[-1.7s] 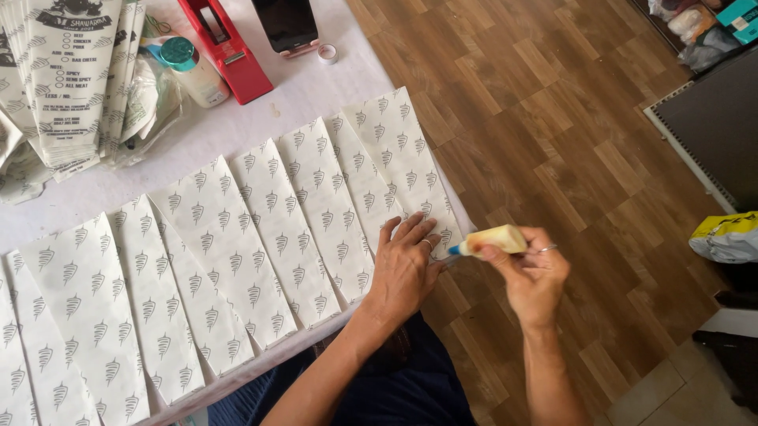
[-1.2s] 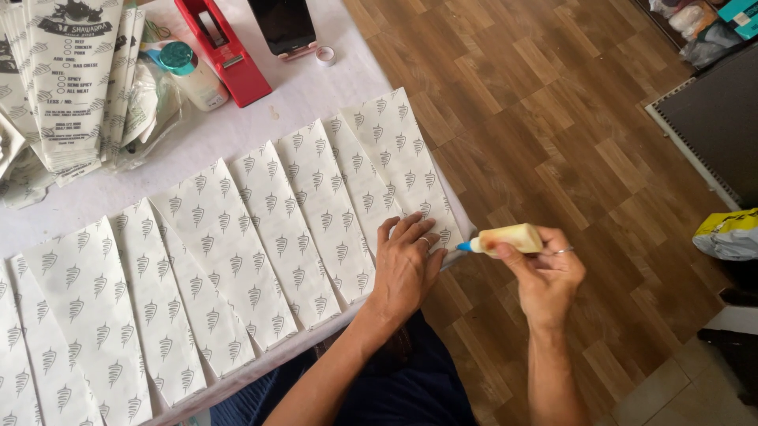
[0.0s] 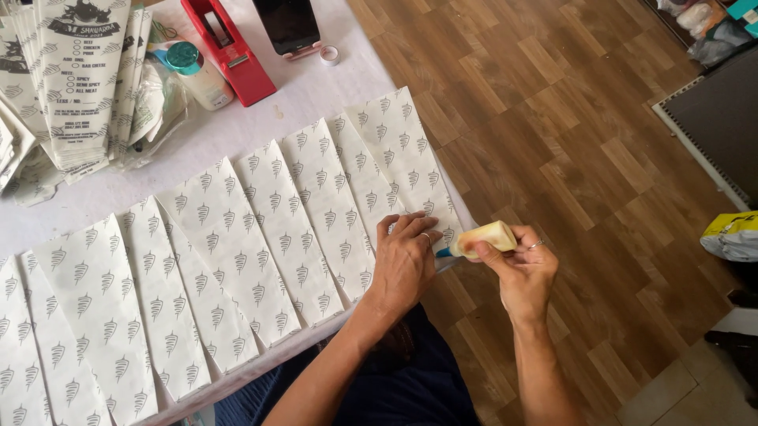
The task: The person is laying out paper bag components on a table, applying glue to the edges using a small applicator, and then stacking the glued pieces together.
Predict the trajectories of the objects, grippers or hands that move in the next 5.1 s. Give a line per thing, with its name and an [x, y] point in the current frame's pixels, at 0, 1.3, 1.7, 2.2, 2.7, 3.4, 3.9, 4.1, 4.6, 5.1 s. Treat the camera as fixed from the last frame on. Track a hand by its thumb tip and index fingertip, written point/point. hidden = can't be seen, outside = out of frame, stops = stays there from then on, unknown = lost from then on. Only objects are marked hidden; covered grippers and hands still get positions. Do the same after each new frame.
yellowish glue bottle with blue nozzle: [483, 239] [481, 250] [436, 266] [462, 257] [477, 250] [387, 283] [411, 275] [386, 283] [417, 271] [340, 303]
left hand: [426, 238]/[440, 235] [410, 277]/[404, 265] [409, 287]/[405, 263] [407, 274]/[405, 265] [389, 264]/[403, 268] [367, 310]/[363, 282] [363, 291]/[363, 282] [348, 282]/[363, 283] [323, 287]/[333, 287] [327, 332]/[322, 303]
right hand: [487, 244]/[500, 233] [491, 255]/[505, 242] [435, 274]/[448, 266] [462, 263]/[474, 248] [487, 254]/[499, 243] [385, 292]/[394, 280] [415, 281]/[424, 270] [387, 290]/[401, 278] [422, 276]/[431, 260] [340, 313]/[348, 299]

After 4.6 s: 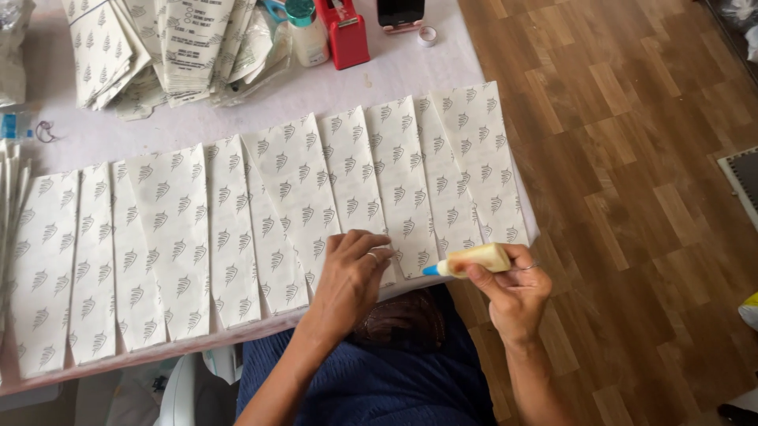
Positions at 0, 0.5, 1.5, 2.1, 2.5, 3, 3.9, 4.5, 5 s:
yellowish glue bottle with blue nozzle: [475, 260] [401, 272] [437, 261] [366, 270] [363, 273] [381, 264] [372, 269] [374, 252] [414, 237]
left hand: [385, 255]/[393, 256] [374, 299]/[376, 270] [350, 272]/[375, 276] [332, 304]/[329, 278] [330, 304]/[328, 277] [330, 292]/[328, 277] [272, 286]/[278, 286] [287, 290]/[302, 270] [303, 288]/[320, 271]
right hand: [480, 267]/[492, 254] [399, 281]/[410, 270] [444, 269]/[453, 257] [361, 279]/[370, 266] [354, 282]/[362, 271] [375, 275]/[383, 262] [374, 276]/[384, 263] [370, 260]/[383, 243] [417, 240]/[435, 224]

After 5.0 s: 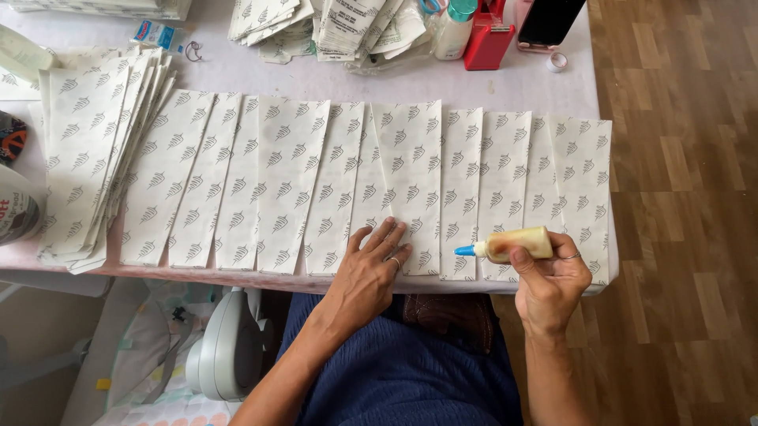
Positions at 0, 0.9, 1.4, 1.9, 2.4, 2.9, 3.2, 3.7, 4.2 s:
yellowish glue bottle with blue nozzle: [513, 245] [493, 248] [413, 264] [424, 262] [391, 265] [398, 259] [353, 264] [363, 260] [339, 262]
left hand: [391, 262]/[409, 251] [375, 250]/[389, 247] [364, 287]/[368, 262] [368, 275]/[368, 262] [349, 262]/[368, 265] [318, 262]/[322, 260] [317, 283]/[321, 261] [319, 277]/[321, 262] [299, 262]/[320, 267]
right hand: [517, 248]/[537, 239] [489, 251]/[508, 239] [404, 271]/[417, 262] [417, 271]/[427, 260] [383, 274]/[394, 261] [397, 267]/[407, 253] [343, 272]/[355, 260] [353, 269]/[362, 258] [335, 270]/[347, 257]

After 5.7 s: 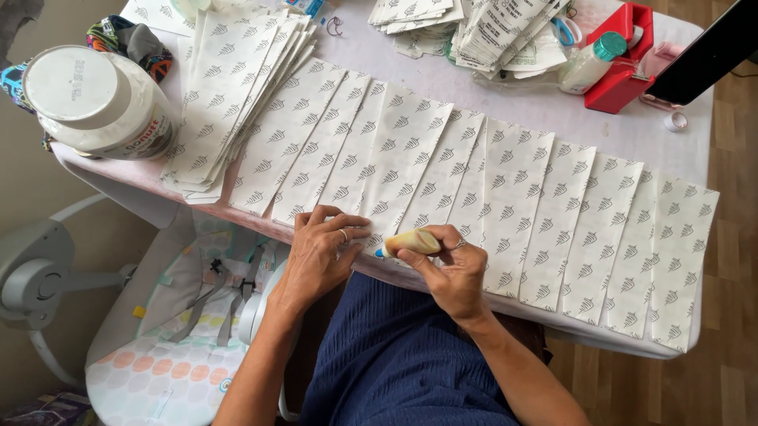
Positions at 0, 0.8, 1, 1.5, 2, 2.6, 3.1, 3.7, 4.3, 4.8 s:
yellowish glue bottle with blue nozzle: [411, 244] [441, 245] [450, 244] [456, 244] [368, 229] [338, 225] [350, 227] [371, 226] [297, 211] [320, 214]
left hand: [361, 250]/[369, 239] [350, 242]/[375, 241] [359, 243]/[386, 237] [355, 235]/[388, 217] [329, 231]/[324, 228] [318, 253]/[321, 230] [318, 236]/[322, 229] [285, 219]/[303, 215] [271, 233]/[279, 221] [276, 230]/[279, 219]
right hand: [404, 248]/[416, 241] [436, 250]/[451, 241] [446, 251]/[462, 240] [452, 250]/[466, 239] [352, 237]/[366, 225] [330, 234]/[341, 221] [345, 234]/[356, 224] [366, 232]/[377, 224] [290, 220]/[302, 207] [313, 222]/[325, 212]

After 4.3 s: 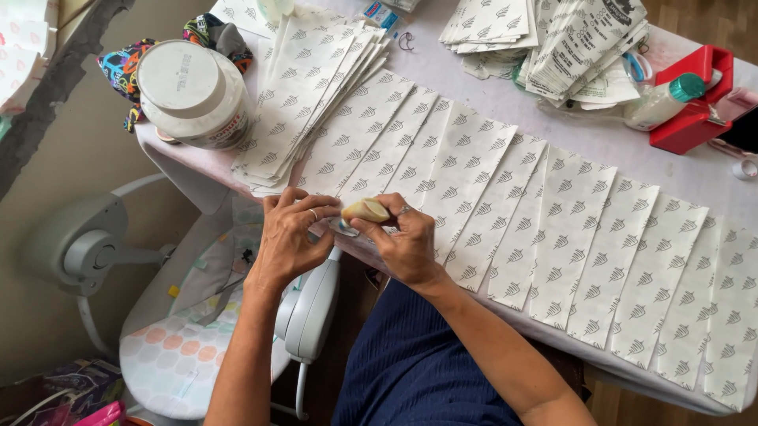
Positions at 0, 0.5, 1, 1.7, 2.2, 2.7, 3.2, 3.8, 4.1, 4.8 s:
yellowish glue bottle with blue nozzle: [364, 212] [387, 217] [354, 210] [356, 192] [315, 179] [342, 188] [323, 183] [534, 169] [705, 159] [656, 143]
left hand: [331, 230]/[340, 219] [336, 228]/[341, 217] [325, 213]/[339, 219] [310, 195]/[312, 192] [291, 209]/[308, 190] [302, 205]/[313, 188] [288, 195]/[311, 189] [338, 187]/[346, 174] [397, 193]/[408, 184] [717, 335]/[638, 319]
right hand: [356, 220]/[370, 208] [379, 224]/[392, 216] [345, 216]/[359, 207] [348, 200]/[361, 190] [304, 186]/[319, 175] [333, 197]/[346, 186] [314, 191]/[328, 181] [541, 165]/[544, 155] [695, 157]/[733, 149] [751, 257]/outside

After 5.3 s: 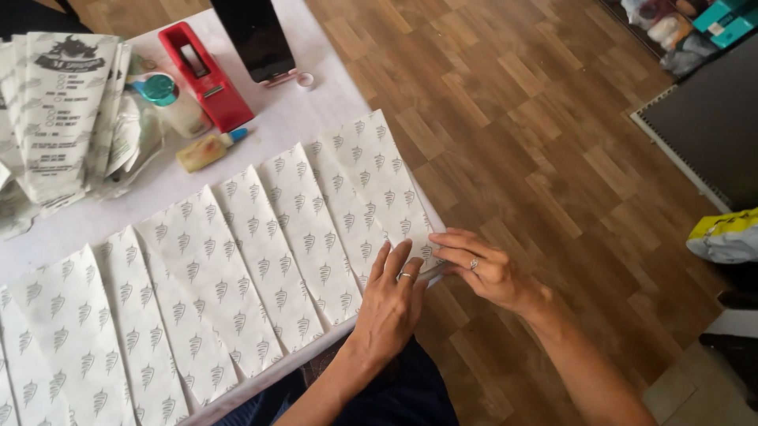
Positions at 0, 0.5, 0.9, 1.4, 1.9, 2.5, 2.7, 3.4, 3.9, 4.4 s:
left hand: [422, 277]/[421, 260] [423, 277]/[419, 272] [424, 277]/[416, 289] [417, 272]/[413, 278] [417, 276]/[413, 269] [417, 274]/[412, 264] [420, 273]/[415, 262] [385, 306]/[379, 287] [377, 295]/[381, 294] [382, 292]/[375, 285]
right hand: [443, 267]/[434, 250] [445, 262]/[442, 255] [448, 260]/[441, 259] [435, 256]/[441, 256] [431, 255]/[438, 246] [442, 252]/[441, 245] [424, 258]/[440, 243] [410, 287]/[399, 278] [407, 281]/[404, 280] [386, 283]/[399, 268]

